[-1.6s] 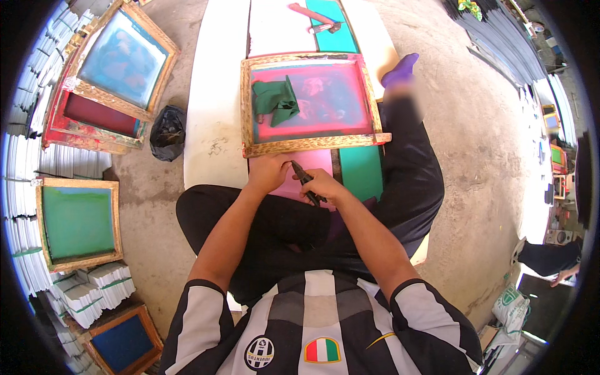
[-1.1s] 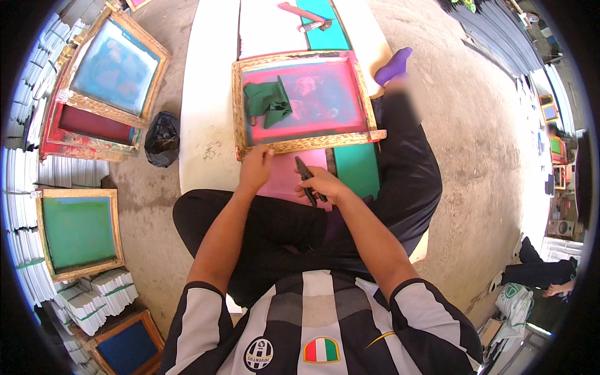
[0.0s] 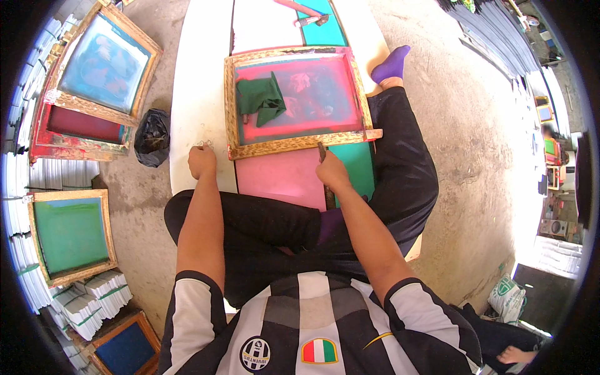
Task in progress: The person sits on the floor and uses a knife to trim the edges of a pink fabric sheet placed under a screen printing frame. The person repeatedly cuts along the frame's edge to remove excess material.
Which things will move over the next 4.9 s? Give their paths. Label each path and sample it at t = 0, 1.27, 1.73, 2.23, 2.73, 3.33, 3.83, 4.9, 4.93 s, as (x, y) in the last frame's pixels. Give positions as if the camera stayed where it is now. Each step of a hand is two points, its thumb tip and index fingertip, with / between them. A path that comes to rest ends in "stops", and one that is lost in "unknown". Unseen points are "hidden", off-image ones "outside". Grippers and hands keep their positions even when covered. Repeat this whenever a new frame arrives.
black pliers: (324, 162) (301, 180) (326, 165) (326, 158) (325, 156) (328, 159) (293, 173) (318, 171) (319, 171)
left hand: (206, 144)/(203, 150) (285, 163)/(282, 162) (277, 158)/(275, 157) (278, 158)/(275, 158) (278, 158)/(275, 159) (267, 156)/(265, 155) (206, 147)/(198, 153) (309, 139)/(312, 145) (310, 140)/(312, 145)
right hand: (323, 164)/(325, 157) (299, 187)/(293, 179) (325, 165)/(326, 162) (327, 161)/(332, 156) (329, 159)/(333, 154) (322, 162)/(321, 161) (287, 179)/(285, 174) (312, 172)/(307, 172) (311, 172)/(307, 172)

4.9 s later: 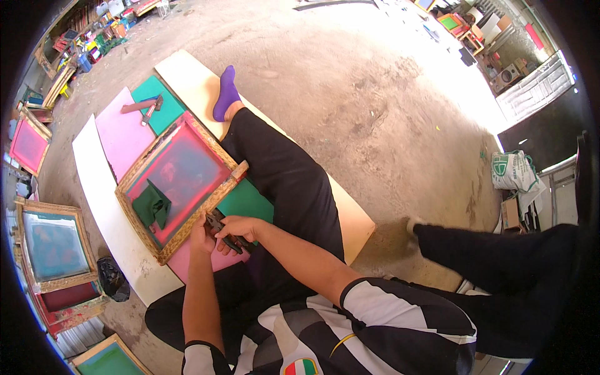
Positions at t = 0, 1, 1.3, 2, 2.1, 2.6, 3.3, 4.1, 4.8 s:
black pliers: (223, 230) (241, 203) (247, 193) (246, 194) (245, 194) (247, 193) (249, 194) (235, 218) (234, 214)
left hand: (203, 209)/(209, 211) (138, 263)/(140, 273) (195, 230)/(182, 218) (207, 222)/(202, 210) (207, 225)/(202, 213) (207, 225)/(201, 211) (207, 225)/(202, 211) (218, 211)/(217, 210) (151, 263)/(149, 267)
right hand: (216, 236)/(216, 236) (235, 207)/(240, 206) (244, 198)/(248, 197) (246, 200)/(252, 196) (245, 200)/(252, 195) (252, 202)/(257, 198) (252, 201)/(254, 193) (236, 226)/(234, 222) (232, 222)/(232, 217)

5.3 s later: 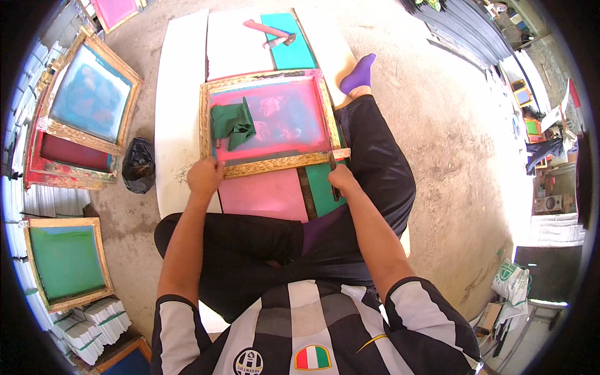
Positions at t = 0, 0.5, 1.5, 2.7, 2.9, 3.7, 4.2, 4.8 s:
black pliers: (333, 168) (337, 164) (328, 174) (316, 181) (328, 174) (332, 171) (330, 176) (329, 177)
left hand: (224, 164)/(214, 166) (256, 175)/(246, 176) (266, 175)/(261, 160) (251, 169)/(247, 169) (223, 164)/(219, 164) (184, 170)/(179, 174) (180, 172)/(173, 179) (223, 161)/(216, 163)
right hand: (332, 175)/(332, 175) (334, 173)/(336, 171) (324, 179)/(329, 173) (313, 187)/(315, 182) (326, 178)/(329, 178) (330, 178)/(333, 178) (330, 182)/(333, 183) (321, 178)/(329, 180)

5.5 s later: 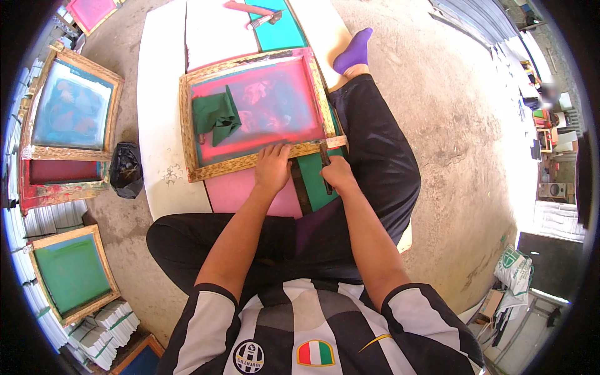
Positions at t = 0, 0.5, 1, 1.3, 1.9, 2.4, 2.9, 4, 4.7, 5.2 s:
black pliers: (325, 161) (328, 156) (326, 156) (325, 163) (303, 175) (294, 182) (257, 190) (320, 161) stops
left hand: (289, 163)/(290, 146) (290, 160)/(292, 146) (290, 159)/(292, 145) (290, 159)/(292, 145) (296, 152)/(294, 151) (280, 155)/(280, 161) (180, 159)/(177, 166) (263, 167)/(258, 151) (263, 165)/(260, 153) (263, 160)/(259, 147)
right hand: (325, 168)/(325, 167) (327, 162)/(329, 161) (326, 164)/(327, 160) (317, 167)/(318, 165) (299, 182)/(297, 177) (285, 182)/(281, 179) (250, 192)/(246, 188) (319, 166)/(321, 166) (319, 165)/(319, 166) (310, 165)/(309, 164)

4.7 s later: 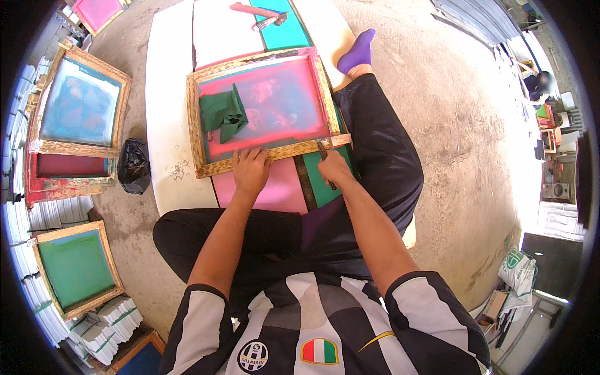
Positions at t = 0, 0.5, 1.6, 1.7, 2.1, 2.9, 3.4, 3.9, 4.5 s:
black pliers: (324, 158) (321, 158) (326, 157) (325, 155) (328, 152) (306, 166) (296, 177) (322, 155) (320, 157)
left hand: (268, 162)/(266, 150) (269, 157)/(265, 144) (285, 152)/(282, 155) (283, 154)/(280, 158) (284, 157)/(279, 160) (291, 151)/(288, 149) (279, 152)/(277, 153) (181, 167)/(177, 171) (178, 173)/(171, 179)
right hand: (323, 161)/(324, 163) (315, 161)/(314, 161) (319, 163)/(322, 160) (320, 161)/(324, 159) (324, 160)/(324, 165) (304, 173)/(303, 171) (289, 181)/(285, 173) (314, 159)/(319, 148) (315, 162)/(329, 141)

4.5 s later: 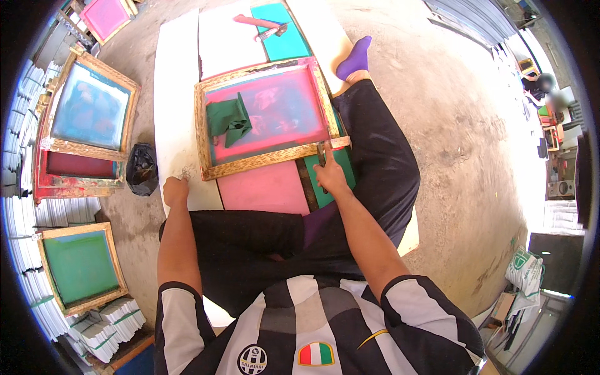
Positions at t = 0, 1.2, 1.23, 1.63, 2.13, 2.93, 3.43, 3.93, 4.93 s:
black pliers: (322, 162) (321, 167) (321, 167) (320, 169) (321, 166) (337, 160) (337, 157) (334, 155) (279, 182)
left hand: (185, 177)/(178, 184) (324, 147)/(322, 145) (323, 147)/(322, 145) (320, 144)/(320, 140) (316, 139)/(315, 139) (306, 159)/(305, 152) (305, 166)/(304, 159) (305, 165)/(304, 156) (253, 156)/(255, 162)
right hand: (317, 167)/(330, 147) (315, 171)/(314, 169) (315, 171)/(314, 169) (314, 172)/(313, 169) (314, 168)/(314, 169) (334, 163)/(335, 165) (331, 163)/(333, 168) (327, 161)/(336, 161) (274, 189)/(269, 182)

